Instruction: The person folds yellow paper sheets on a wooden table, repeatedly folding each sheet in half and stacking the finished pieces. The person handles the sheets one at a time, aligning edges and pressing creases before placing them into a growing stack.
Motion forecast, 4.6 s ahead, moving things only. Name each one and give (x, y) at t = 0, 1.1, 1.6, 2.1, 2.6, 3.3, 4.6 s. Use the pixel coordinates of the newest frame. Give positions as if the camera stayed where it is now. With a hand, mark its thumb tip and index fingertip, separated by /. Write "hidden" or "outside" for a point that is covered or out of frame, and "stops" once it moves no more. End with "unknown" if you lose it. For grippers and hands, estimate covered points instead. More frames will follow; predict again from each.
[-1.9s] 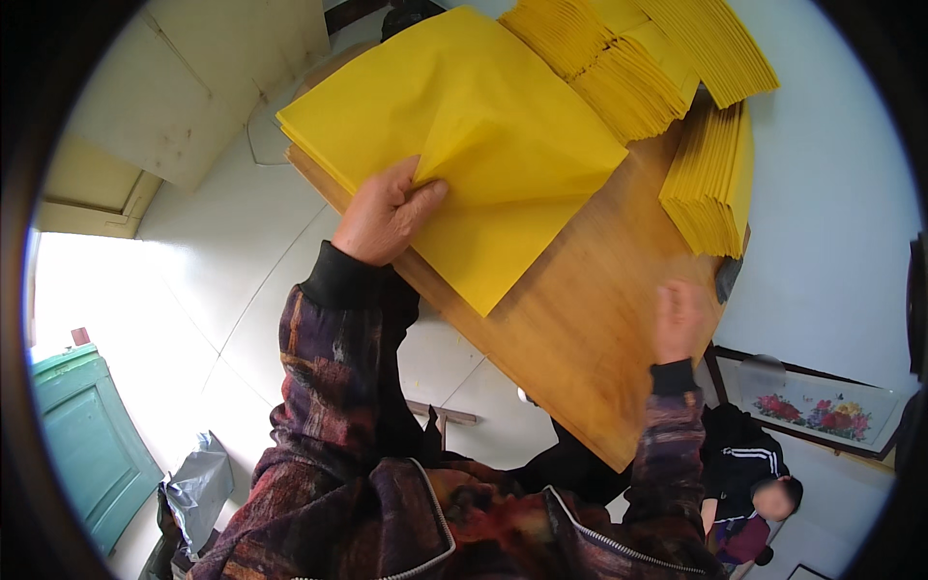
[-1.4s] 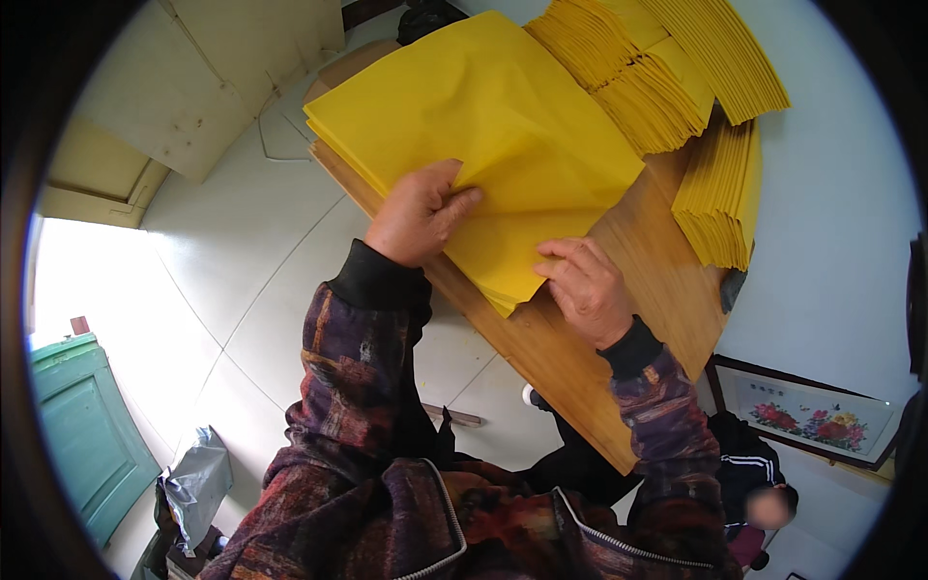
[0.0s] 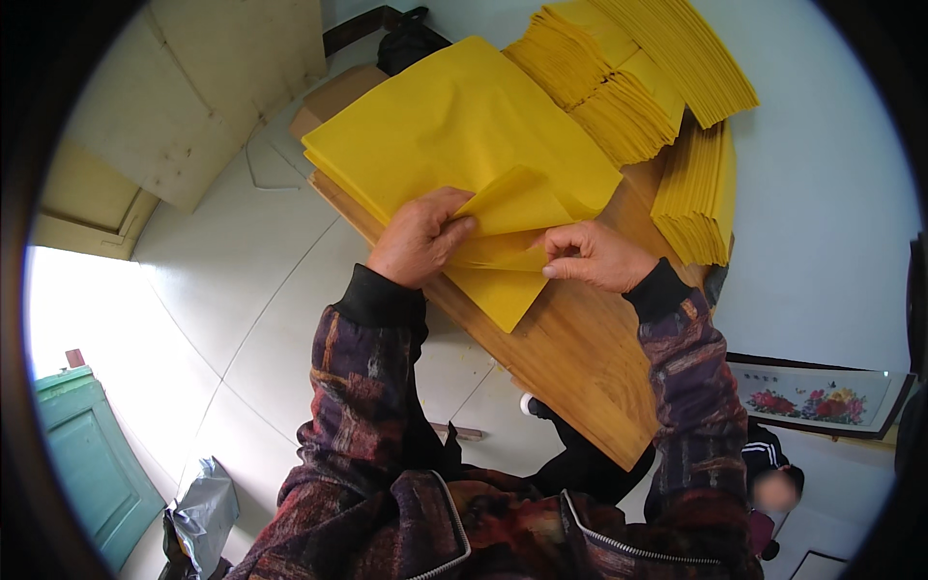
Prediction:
left hand: (470, 225)/(477, 209) (477, 245)/(480, 210) (467, 224)/(472, 203) stops
right hand: (547, 275)/(557, 270) (549, 206)/(556, 201) (539, 291)/(532, 274) (547, 286)/(540, 274) (547, 293)/(536, 275) (534, 279)/(542, 275) (541, 282)/(542, 277)

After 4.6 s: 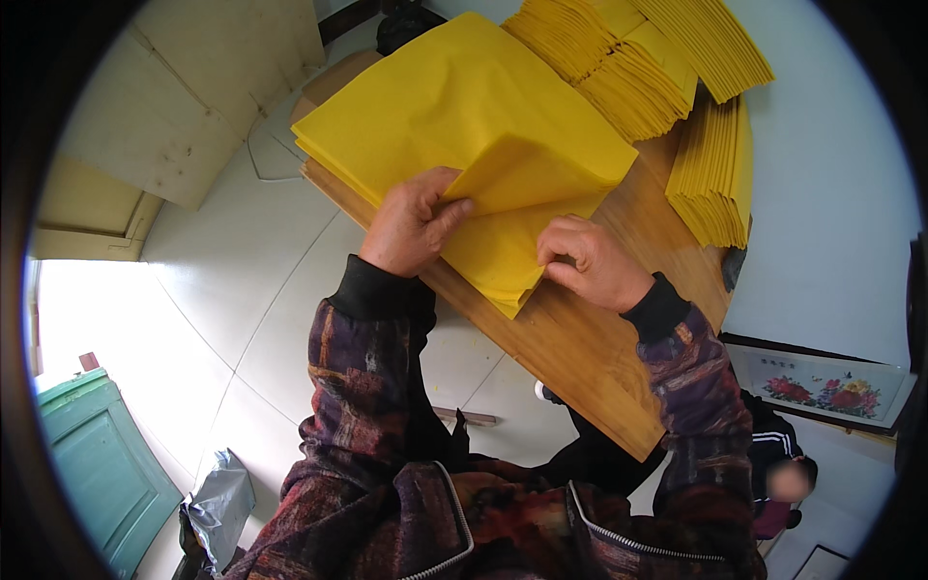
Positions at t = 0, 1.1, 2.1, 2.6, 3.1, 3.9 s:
right hand: (550, 266)/(551, 261) (548, 277)/(544, 271) (557, 213)/(561, 212) (546, 289)/(540, 268) (547, 272)/(547, 267) (551, 270)/(553, 266)

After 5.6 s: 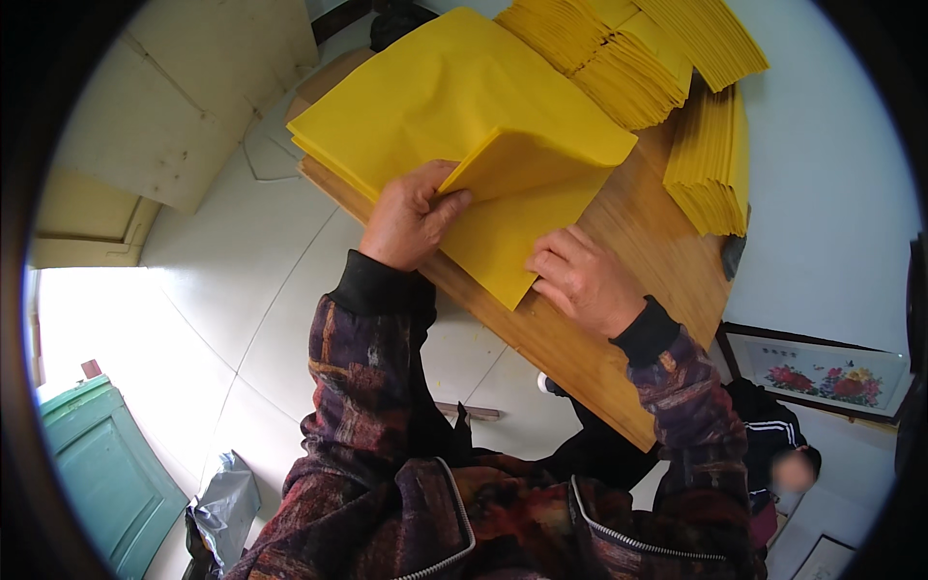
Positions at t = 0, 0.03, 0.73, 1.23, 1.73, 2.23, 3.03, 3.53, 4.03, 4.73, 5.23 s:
left hand: (466, 199)/(469, 179) (466, 199)/(469, 179) (440, 197)/(448, 184) (455, 198)/(458, 183) (460, 199)/(462, 183) (466, 201)/(470, 180) (474, 206)/(471, 184) (468, 201)/(469, 179) (471, 206)/(473, 184) (464, 201)/(469, 176) (465, 199)/(471, 178)
right hand: (543, 279)/(543, 269) (542, 281)/(541, 270) (714, 257)/(719, 259) (725, 253)/(729, 258) (612, 288)/(617, 272) (552, 267)/(544, 255) (556, 208)/(559, 210) (549, 276)/(540, 257) (548, 257)/(551, 247) (554, 288)/(554, 249) (551, 266)/(550, 261)

